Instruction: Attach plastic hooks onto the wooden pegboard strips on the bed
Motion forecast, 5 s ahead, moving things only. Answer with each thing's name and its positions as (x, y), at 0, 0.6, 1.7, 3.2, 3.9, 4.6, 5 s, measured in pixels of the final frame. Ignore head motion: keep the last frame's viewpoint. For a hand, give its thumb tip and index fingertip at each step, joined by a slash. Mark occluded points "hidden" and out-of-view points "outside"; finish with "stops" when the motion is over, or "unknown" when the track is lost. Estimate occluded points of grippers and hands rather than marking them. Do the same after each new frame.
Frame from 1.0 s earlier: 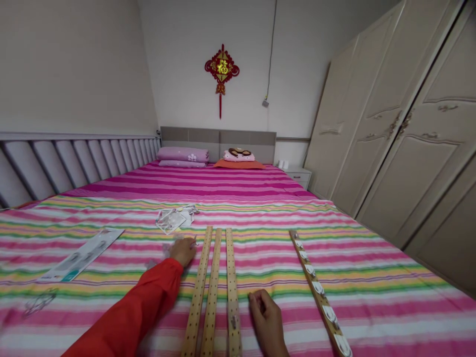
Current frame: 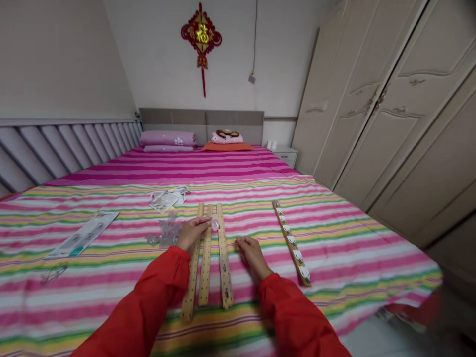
clear plastic adhesive hook: (215, 224) (225, 243) (224, 250) (221, 245) (222, 250) stops
left hand: (214, 223)/(212, 219) (225, 241)/(223, 237) (217, 246)/(222, 243) (217, 251)/(223, 240) (218, 251)/(222, 240) (219, 254)/(223, 243) (183, 221)/(186, 219)
right hand: (238, 236)/(239, 247) (229, 241)/(231, 245) (226, 247)/(230, 251) (221, 246)/(215, 243) (219, 249)/(215, 243) (225, 250)/(223, 241) (227, 248)/(224, 240)

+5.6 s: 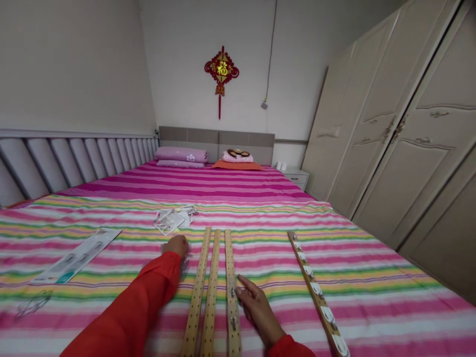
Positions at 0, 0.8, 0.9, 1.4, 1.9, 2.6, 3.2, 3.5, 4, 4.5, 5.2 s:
clear plastic adhesive hook: hidden (192, 262) (200, 270) (233, 297) (239, 281) (237, 266) (234, 269) stops
left hand: (186, 248)/(187, 249) (191, 251)/(193, 247) (197, 259)/(199, 254) (229, 275)/(227, 270) (235, 273)/(232, 264) (234, 263)/(229, 263) (227, 267)/(227, 263) (226, 269)/(229, 266) (226, 272)/(229, 267) (227, 272)/(229, 259) (226, 271)/(230, 264)
right hand: (238, 290)/(236, 276) (241, 288)/(240, 278) (243, 287)/(241, 283) (241, 274)/(240, 283) (242, 268)/(244, 276) (238, 253)/(237, 258) (236, 263)/(236, 261) (236, 265)/(237, 263) (235, 266)/(235, 265) (234, 266)/(235, 264) (229, 268)/(227, 260)

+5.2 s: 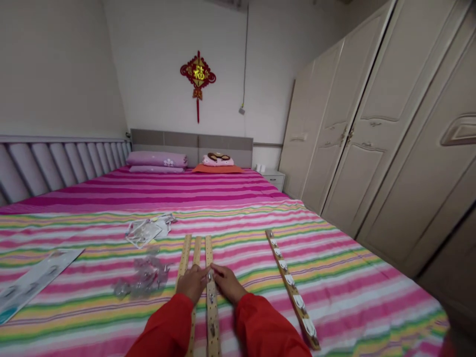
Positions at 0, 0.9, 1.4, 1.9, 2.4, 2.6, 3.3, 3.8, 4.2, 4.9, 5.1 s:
clear plastic adhesive hook: (210, 276) (210, 275) (210, 275) (210, 276) (211, 278) (211, 286) stops
clear plastic adhesive hook: hidden hidden hidden hidden hidden hidden hidden hidden (143, 286) (199, 275) (205, 273)
left hand: (206, 276)/(211, 268) (205, 274)/(209, 268) (206, 275)/(208, 268) (204, 277)/(208, 267) (205, 276)/(205, 262) (204, 279)/(205, 264) (168, 283)/(173, 273) (159, 293)/(163, 291) (142, 283)/(142, 285) (193, 275)/(190, 272) (199, 274)/(195, 270)
right hand: (209, 273)/(207, 264) (206, 273)/(202, 271) (206, 272)/(201, 270) (214, 272)/(214, 263) (213, 275)/(214, 287) (213, 279)/(213, 290) (217, 287)/(213, 286) (218, 286)/(215, 287) (218, 286)/(215, 288) (226, 278)/(223, 281) (228, 270)/(225, 274)

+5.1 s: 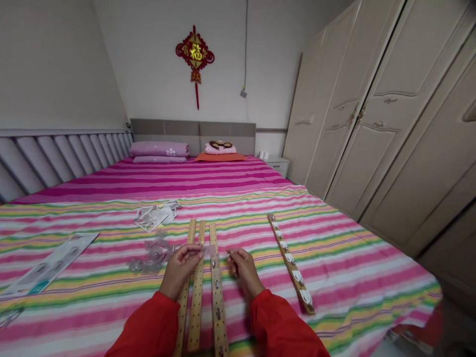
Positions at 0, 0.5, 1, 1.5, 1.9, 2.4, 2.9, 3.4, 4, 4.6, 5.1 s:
clear plastic adhesive hook: (209, 252) (216, 251) (216, 249) (216, 245) (214, 243) (214, 245) stops
left hand: (203, 253)/(199, 249) (215, 246)/(211, 241) (212, 238)/(212, 240) (217, 243)/(212, 246) (213, 243)/(212, 246) (212, 247)/(214, 245) stops
right hand: (230, 249)/(228, 254) (222, 247)/(222, 250) (222, 243)/(223, 242) (222, 233)/(222, 235) (217, 239)/(218, 238) (217, 243)/(218, 242) (217, 245)/(218, 243) (217, 246)/(212, 241) (217, 247)/(212, 240) (216, 247)/(211, 241) (215, 247)/(211, 251)

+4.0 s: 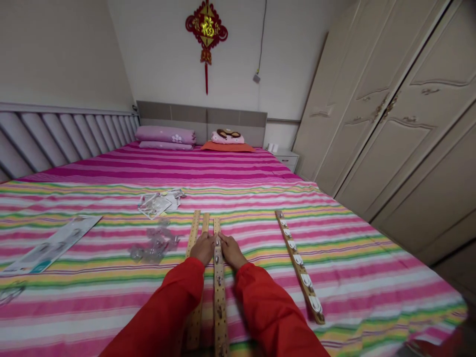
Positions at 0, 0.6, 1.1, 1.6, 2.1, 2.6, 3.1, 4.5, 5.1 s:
wooden pegboard strip with clear hooks: (219, 283) (219, 283) (218, 284) (219, 300) (219, 309) stops
clear plastic adhesive hook: (219, 282) (219, 282) (218, 283) (219, 299) (219, 310) stops
clear plastic adhesive hook: (218, 259) (218, 259) (218, 260) (218, 273) (218, 281) stops
clear plastic adhesive hook: (217, 241) (217, 240) (217, 241) (218, 252) (217, 258) stops
clear plastic adhesive hook: hidden hidden hidden hidden hidden hidden (166, 227) (207, 239) (217, 236)
left hand: (215, 240)/(218, 238) (215, 241)/(217, 240) (214, 241)/(216, 237) (214, 252)/(217, 250) (198, 245)/(202, 238) (173, 235)/(176, 236) (167, 231)/(169, 230) (203, 242)/(202, 239) (217, 234)/(214, 237)
right hand: (221, 240)/(216, 232) (219, 239)/(214, 233) (219, 240)/(214, 243) (220, 251)/(221, 262) (222, 254)/(222, 267) (225, 250)/(225, 264) (225, 251)/(224, 263) (228, 251)/(226, 254) (221, 232)/(221, 232)

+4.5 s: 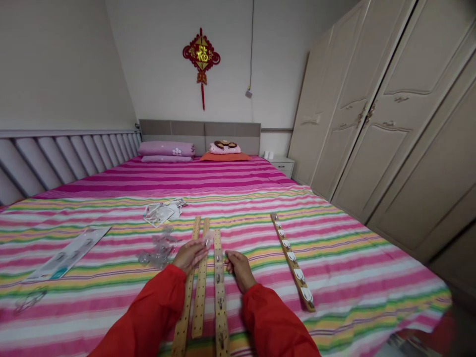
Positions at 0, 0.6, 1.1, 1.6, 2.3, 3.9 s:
clear plastic adhesive hook: (207, 241) (217, 239) (218, 242) (217, 242) stops
left hand: (204, 244)/(204, 241) (217, 237)/(214, 240) (213, 242)/(215, 243) (213, 243)/(214, 245) (213, 246)/(217, 240) (169, 262)/(168, 257)
right hand: (227, 251)/(225, 255) (220, 235)/(221, 234) (222, 239)/(222, 237) (221, 240)/(221, 239) (220, 241)/(219, 237) (225, 242)/(225, 241)

